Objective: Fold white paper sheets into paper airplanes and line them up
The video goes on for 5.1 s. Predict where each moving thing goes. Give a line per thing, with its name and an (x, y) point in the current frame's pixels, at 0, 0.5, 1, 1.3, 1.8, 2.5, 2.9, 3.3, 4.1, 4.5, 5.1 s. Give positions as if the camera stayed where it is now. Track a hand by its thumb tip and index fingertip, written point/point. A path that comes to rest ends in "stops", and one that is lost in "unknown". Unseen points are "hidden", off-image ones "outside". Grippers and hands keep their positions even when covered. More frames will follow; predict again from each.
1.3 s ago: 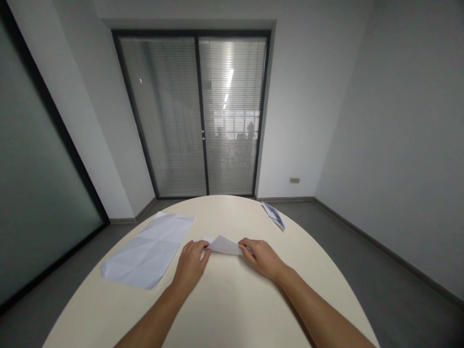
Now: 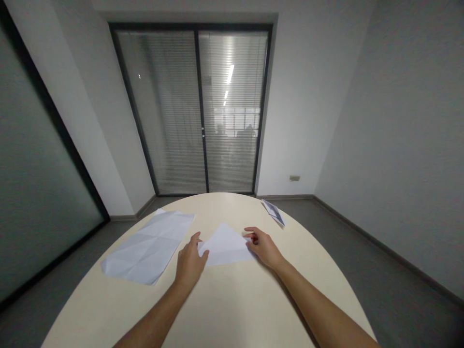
white paper sheet: (225, 246) (225, 248) (224, 243) (226, 241) (227, 239) (227, 238) (227, 241) (227, 240) (230, 236) (228, 240) (224, 252)
left hand: (204, 250)/(200, 234) (206, 250)/(208, 243) (212, 252)/(214, 250) (219, 257)/(218, 250) (217, 253)/(215, 251) (212, 248)/(211, 252) (207, 248)/(211, 245) (204, 250)/(212, 239) (213, 257)/(223, 251) (223, 263)/(227, 249) (222, 258)/(221, 249)
right hand: (248, 243)/(244, 231) (247, 245)/(241, 238) (233, 257)/(239, 238) (234, 254)/(239, 235) (236, 255)/(239, 240) (245, 242)/(242, 237) (247, 241)/(243, 232) (249, 241)/(241, 232) (225, 264)/(227, 242) (235, 255)/(238, 238) unknown

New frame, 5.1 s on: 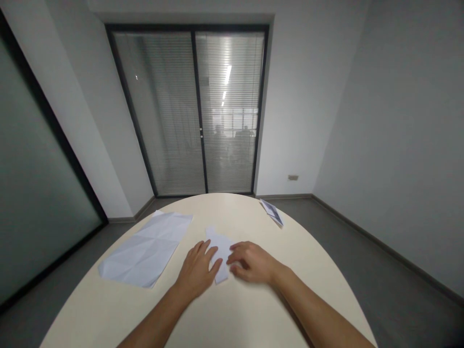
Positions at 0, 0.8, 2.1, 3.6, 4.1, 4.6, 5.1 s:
white paper sheet: (221, 252) (223, 251) (225, 248) (227, 249) (226, 245) (223, 239) (224, 238)
left hand: (219, 259)/(218, 250) (221, 269)/(224, 258) (216, 264)/(225, 260) (218, 256)/(223, 259) (210, 248)/(213, 250) (201, 245)/(202, 242) (201, 247)/(203, 248)

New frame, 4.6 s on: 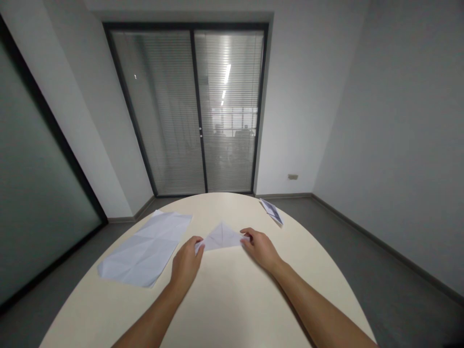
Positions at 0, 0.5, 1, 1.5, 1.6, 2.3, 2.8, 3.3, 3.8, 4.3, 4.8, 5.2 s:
white paper sheet: (223, 238) (224, 237) (224, 240) (224, 240) (224, 240) (223, 239) (223, 239) (223, 239) (228, 243) (221, 249) stops
left hand: (201, 245)/(202, 241) (201, 247)/(203, 247) (201, 249)/(207, 248) (205, 251)/(212, 248) (206, 251)/(212, 248) (202, 252)/(211, 247) (202, 254)/(210, 248) (204, 250)/(208, 247) (211, 252)/(214, 243) (213, 253)/(210, 228) (212, 258)/(220, 249) (218, 260)/(221, 253)
right hand: (244, 240)/(240, 234) (246, 239)/(242, 237) (245, 239)/(240, 240) (241, 245)/(241, 245) (240, 246)/(240, 246) (238, 245)/(241, 251) (245, 246)/(237, 242) (245, 239)/(238, 237) (249, 233)/(238, 227) (233, 242)/(223, 236) (225, 261)/(217, 256) (226, 262)/(219, 251)

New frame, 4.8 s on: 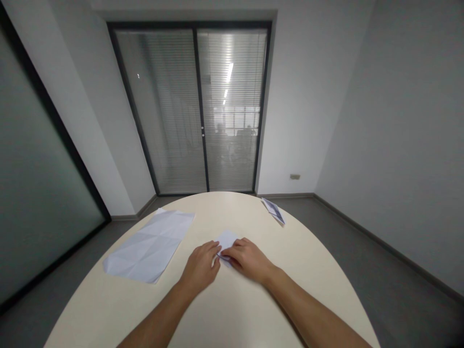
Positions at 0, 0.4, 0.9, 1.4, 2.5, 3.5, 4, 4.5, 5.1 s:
white paper sheet: (225, 244) (227, 245) (232, 257) (232, 260) (229, 255) (230, 256) (231, 255) (228, 257) (229, 259)
left hand: (216, 257)/(223, 248) (222, 258)/(224, 252) (223, 267)/(226, 262) (224, 265)/(227, 260) (222, 266)/(228, 256) (220, 255)/(222, 258) (215, 253)/(219, 244) (215, 253)/(220, 248) (211, 256)/(224, 253)
right hand: (228, 260)/(220, 255) (230, 261)/(222, 250) (229, 271)/(228, 240) (233, 253)/(231, 239) (234, 274)/(229, 253) (240, 252)/(237, 254) (243, 246)/(233, 237) (236, 254)/(226, 247) (235, 253)/(231, 247)

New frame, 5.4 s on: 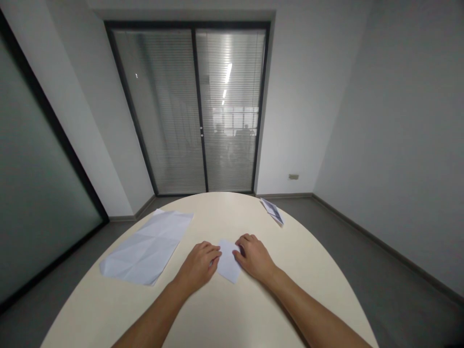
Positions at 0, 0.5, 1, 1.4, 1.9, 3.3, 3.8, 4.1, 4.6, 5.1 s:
white paper sheet: (228, 260) (229, 261) (227, 262) (222, 257) (224, 252) (227, 254) (227, 256) stops
left hand: (216, 258)/(224, 256) (219, 258)/(226, 256) (221, 257)/(226, 254) (228, 261)/(227, 247) (217, 252)/(223, 251) (212, 250)/(215, 242) (210, 251)/(214, 252) (208, 254)/(214, 253) (211, 260)/(217, 259) (217, 258)/(221, 257)
right hand: (236, 251)/(236, 248) (236, 249)/(234, 244) (235, 248)/(232, 234) (230, 244)/(225, 235) (231, 251)/(228, 246) (239, 244)/(234, 242) (242, 247)/(236, 247) (245, 248)/(237, 249) (244, 253)/(237, 253) (235, 263)/(229, 250)

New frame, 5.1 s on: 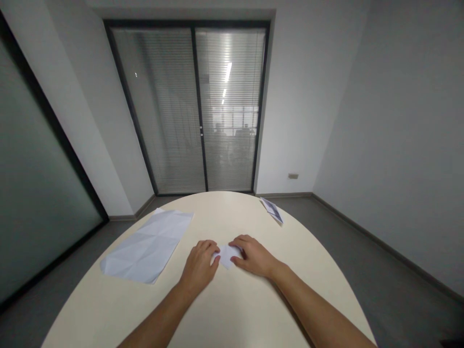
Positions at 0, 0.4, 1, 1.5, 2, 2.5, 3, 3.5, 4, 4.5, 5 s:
left hand: (216, 256)/(220, 254) (222, 259)/(223, 258) (221, 257)/(225, 254) (221, 254)/(224, 251) (220, 257)/(225, 248) (222, 255)/(223, 236) (223, 253)/(224, 239) (220, 250)/(221, 246) (220, 249)/(221, 249) (219, 249)/(221, 242) (220, 248)/(219, 240)
right hand: (234, 260)/(228, 247) (230, 258)/(223, 248) (223, 270)/(222, 245) (229, 251)/(225, 240) (231, 252)/(226, 240) (229, 250)/(225, 238) (224, 254)/(222, 240) (230, 252)/(226, 239) (229, 252)/(228, 235) (229, 251)/(229, 238) (228, 248)/(231, 248)

